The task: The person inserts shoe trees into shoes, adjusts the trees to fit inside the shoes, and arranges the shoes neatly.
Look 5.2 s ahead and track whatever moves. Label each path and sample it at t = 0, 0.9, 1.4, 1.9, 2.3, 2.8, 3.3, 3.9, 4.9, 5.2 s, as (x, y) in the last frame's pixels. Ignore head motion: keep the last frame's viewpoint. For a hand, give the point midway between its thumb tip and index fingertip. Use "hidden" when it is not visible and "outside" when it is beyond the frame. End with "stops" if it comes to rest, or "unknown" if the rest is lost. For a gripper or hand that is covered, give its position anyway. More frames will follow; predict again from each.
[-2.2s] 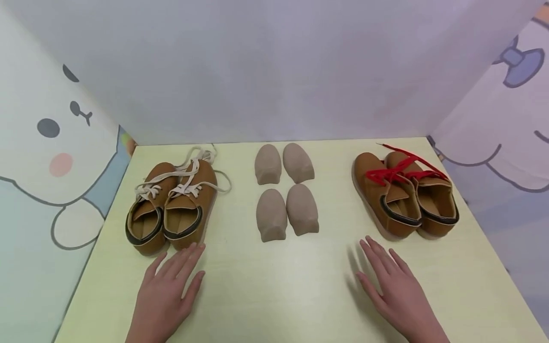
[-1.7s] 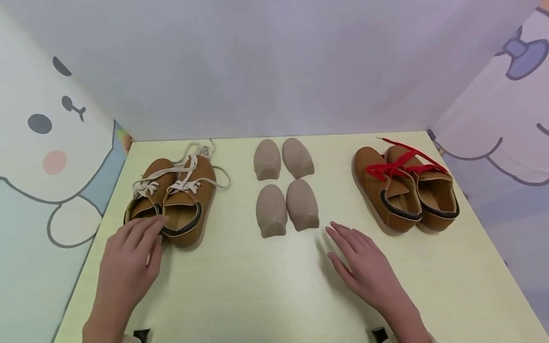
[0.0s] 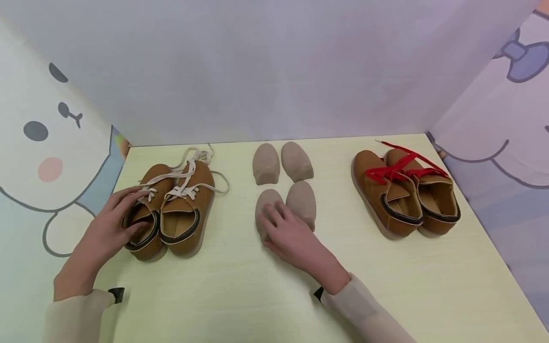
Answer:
beige shoe tree: (269, 213) (269, 214) (268, 213) (263, 213) (253, 212) (241, 211) (226, 211) (207, 212) (173, 227) (163, 230)
left hand: (142, 210) (138, 202) (138, 202) (138, 202) (139, 202) (139, 203) (140, 203) (140, 203) (136, 200) (132, 211)
right hand: (261, 233) (264, 232) (264, 228) (262, 226) (253, 225) (240, 228) (230, 229) (207, 232) (171, 245) (159, 248)

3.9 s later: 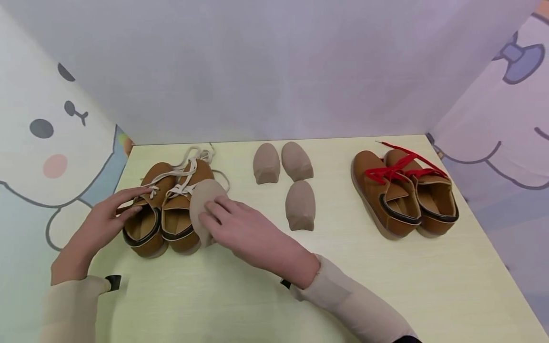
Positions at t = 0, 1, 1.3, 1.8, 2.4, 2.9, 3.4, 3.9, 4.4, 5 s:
beige shoe tree: (208, 210) (174, 223) (164, 226) (153, 231) (144, 233) (138, 234) (134, 235) (130, 238) stops
left hand: (142, 200) (138, 197) (134, 208) (132, 210) (133, 205) stops
right hand: (208, 229) (172, 242) (160, 244) (149, 250) (139, 252) (130, 253) (123, 256) (112, 258) (108, 259) (106, 255)

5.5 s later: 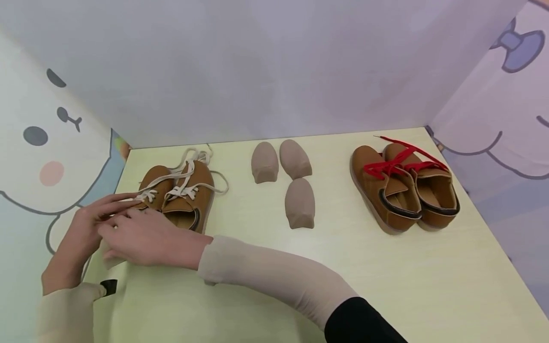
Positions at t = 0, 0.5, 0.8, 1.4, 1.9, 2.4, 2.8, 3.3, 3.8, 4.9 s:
beige shoe tree: (124, 240) (124, 237) (122, 236) (124, 236) (125, 236) (127, 235) (128, 233) (129, 230) stops
left hand: (126, 209) (125, 208) (120, 211) (105, 221) (111, 224) (113, 223) (114, 222) (117, 222) (118, 222) (122, 212)
right hand: (98, 253) (106, 245) (108, 240) (118, 230) (120, 231) (122, 231) (123, 231) (126, 230) (129, 228) (130, 226)

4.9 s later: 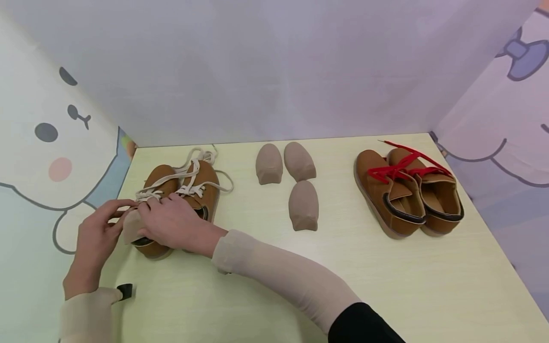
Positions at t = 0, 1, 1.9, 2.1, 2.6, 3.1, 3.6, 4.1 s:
beige shoe tree: (136, 225) (140, 221) (143, 220) stops
right hand: (136, 223) (137, 218) (137, 216) (138, 216) (142, 214) (145, 213) (147, 205) (149, 208)

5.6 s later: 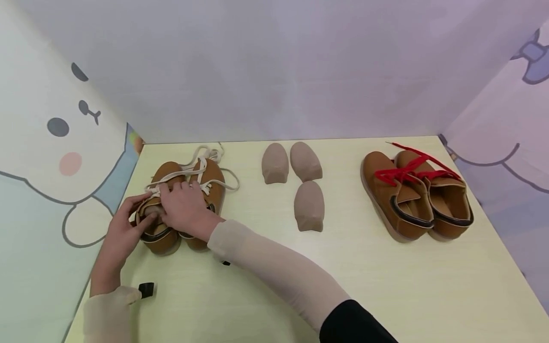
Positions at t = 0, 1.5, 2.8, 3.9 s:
left hand: (148, 203) (140, 214) (139, 214) (155, 205)
right hand: (157, 204) (149, 200) (151, 198) (170, 197)

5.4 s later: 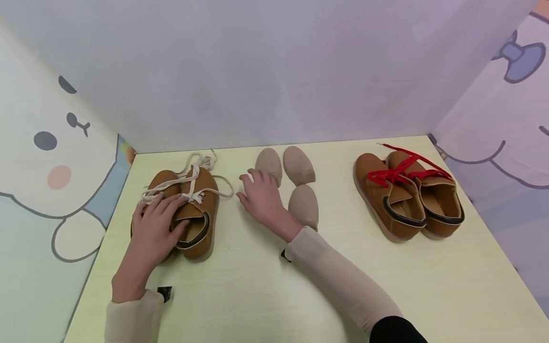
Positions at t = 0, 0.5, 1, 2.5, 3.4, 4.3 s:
beige shoe tree: (269, 166) (269, 161) (268, 161) (267, 172) (247, 191) (228, 208)
right hand: (239, 187) (258, 174) (266, 174) (268, 177) (257, 197) (234, 214)

